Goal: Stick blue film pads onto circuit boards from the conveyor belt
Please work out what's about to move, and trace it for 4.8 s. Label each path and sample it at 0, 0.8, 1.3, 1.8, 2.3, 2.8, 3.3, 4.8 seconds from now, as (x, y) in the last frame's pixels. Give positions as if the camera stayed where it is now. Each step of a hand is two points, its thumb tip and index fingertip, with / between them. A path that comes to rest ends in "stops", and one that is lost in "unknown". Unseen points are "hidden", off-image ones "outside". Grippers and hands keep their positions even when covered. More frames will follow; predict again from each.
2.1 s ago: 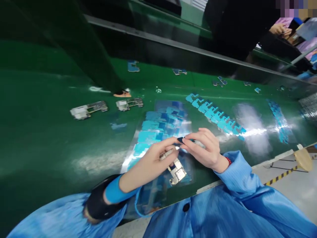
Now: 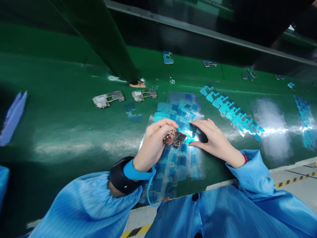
phone circuit board: (175, 139) (186, 156) (179, 151) (186, 146) (184, 127) (191, 130) stops
blue film pad: hidden (199, 135) (199, 131) (195, 123) (206, 119) (198, 133) (195, 132) (192, 132)
left hand: (176, 127)/(176, 129) (196, 140)/(196, 137) (183, 130)/(182, 133) (186, 127)/(187, 127) (183, 127)/(182, 116) (187, 137)/(188, 123) (186, 141)/(189, 124) (184, 142)/(187, 125)
right hand: (191, 145)/(189, 124) (203, 135)/(197, 132) (207, 133)/(204, 127) (205, 130)/(207, 130) (219, 123)/(220, 124) (209, 130)/(211, 128) (206, 130)/(208, 129) (205, 131)/(206, 129)

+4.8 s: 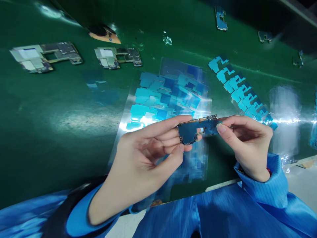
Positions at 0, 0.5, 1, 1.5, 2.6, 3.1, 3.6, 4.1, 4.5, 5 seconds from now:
phone circuit board: (198, 129) (198, 129) (198, 128) (198, 128) (195, 130) (198, 131) (196, 141) (194, 157) (225, 51) (251, 20)
blue film pad: (199, 129) (199, 129) (199, 128) (198, 128) (197, 130) (199, 130) (198, 139) (194, 156) (226, 49) (251, 20)
clear backing sheet of blue pads: (169, 126) (169, 126) (169, 126) (169, 126) (169, 126) (169, 126) (169, 126) (169, 126) (169, 126) (176, 134)
left hand: (185, 144)/(193, 118) (186, 144)/(193, 118) (187, 143)/(191, 117) (191, 137)/(189, 119) (190, 130)/(187, 125) (189, 131)/(185, 124) (188, 127)/(180, 116) (190, 136)/(189, 114) (160, 107)/(171, 98) (116, 75)/(121, 117)
right hand: (216, 128)/(220, 126) (216, 128)/(220, 127) (216, 128)/(220, 128) (213, 129)/(217, 128) (208, 132)/(210, 130) (205, 128)/(209, 124) (210, 129)/(206, 130) (213, 138)/(211, 137) (239, 50)/(232, 67) (191, 119)/(195, 86)

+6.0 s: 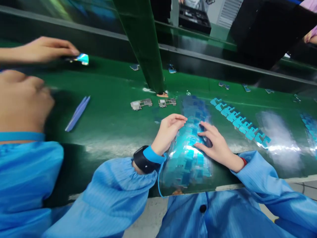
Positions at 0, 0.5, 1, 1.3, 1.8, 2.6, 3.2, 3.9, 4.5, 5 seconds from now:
phone circuit board: (136, 70) (136, 70) (136, 70) (136, 70) (136, 70) (169, 74) (175, 74) (191, 126) (197, 136) (195, 132)
blue film pad: hidden (199, 126) (199, 126) (198, 132) (203, 141) (182, 71) (189, 68) (209, 127) (202, 136) (203, 132)
clear backing sheet of blue pads: (189, 144) (192, 141) (193, 140) (194, 140) (196, 140) (196, 142) (193, 140) (193, 133) stops
left hand: (187, 121)/(188, 119) (192, 121)/(186, 133) (198, 130)/(200, 131) (200, 128)/(199, 137) (193, 119)/(194, 127) (186, 122)/(186, 127) (187, 119)/(188, 127) (198, 128)/(192, 119) (200, 130)/(198, 137) (199, 127)/(195, 133)
right hand: (195, 145)/(196, 133) (205, 135)/(201, 129) (204, 138)/(202, 128) (203, 139)/(200, 134) (213, 139)/(210, 139) (179, 70)/(181, 68) (183, 78)/(192, 69) (216, 128)/(215, 122) (207, 135)/(206, 136) (213, 130)/(215, 131)

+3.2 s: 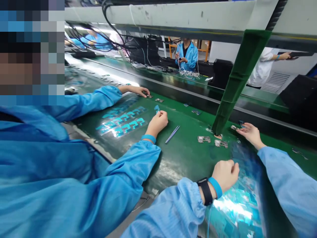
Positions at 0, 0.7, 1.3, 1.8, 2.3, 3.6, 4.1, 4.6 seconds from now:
phone circuit board: (236, 129) (246, 175) (252, 188) (250, 183) (248, 177) (259, 186) stops
blue film pad: (241, 124) (264, 184) (255, 192) (257, 187) (278, 187) (259, 189) stops
left hand: (238, 166)/(237, 175) (251, 180)/(243, 168) (255, 183)/(251, 191) (256, 180)/(250, 185) (251, 178)/(246, 170) (259, 192)/(258, 179) stops
right hand: (237, 130)/(243, 125) (275, 189)/(273, 182) (262, 193)/(260, 194) (271, 191)/(272, 193) (292, 194)/(290, 193) (272, 191)/(274, 189) stops

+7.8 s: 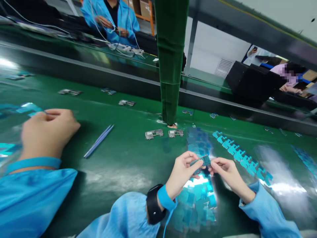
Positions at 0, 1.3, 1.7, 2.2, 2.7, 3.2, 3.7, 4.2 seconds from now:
phone circuit board: (202, 163) (203, 117) stops
phone circuit board: (127, 102) (127, 102) (137, 104) (129, 115) (191, 154) (193, 163) (194, 169) (202, 169)
blue film pad: (204, 162) (203, 117) stops
blue film pad: hidden hidden hidden hidden hidden (204, 175) (209, 182) (208, 172)
clear backing sheet of blue pads: (199, 180) (199, 180) (199, 180) (199, 180) (199, 180) (193, 175) (196, 175) (197, 171)
left hand: (207, 161)/(197, 161) (183, 152)/(177, 169) (178, 160)/(180, 163) (172, 142)/(179, 153) (195, 150)/(193, 144) (191, 166)/(195, 164) (196, 172)/(200, 172) (203, 170)/(196, 176)
right hand: (212, 164)/(209, 164) (138, 129)/(136, 127) (139, 104)/(144, 106) (148, 121)/(150, 123) (202, 172)/(200, 153) (203, 178)/(200, 170) (216, 185)/(210, 185) (208, 173)/(206, 168)

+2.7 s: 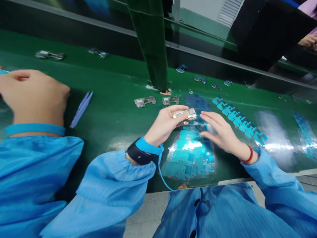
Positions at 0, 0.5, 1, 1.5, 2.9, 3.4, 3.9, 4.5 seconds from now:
phone circuit board: (185, 115) (188, 125) (190, 132) (199, 131) (200, 118) (200, 120) (202, 126) (202, 128)
blue film pad: hidden (202, 138) (206, 144) (205, 135) (207, 130) (206, 129) (204, 132) (203, 131)
left hand: (192, 115)/(189, 109) (189, 131)/(193, 129) (193, 136)/(198, 136) (201, 134)/(194, 139) (199, 129)/(200, 125) (199, 129)/(201, 124) (197, 139)/(204, 124) (199, 138)/(204, 126)
right hand: (200, 136)/(198, 119) (201, 141)/(198, 135) (213, 146)/(207, 146) (206, 137)/(203, 132) (216, 128)/(218, 129) (216, 128)/(217, 127) (213, 131)/(214, 128) (212, 129)/(214, 129)

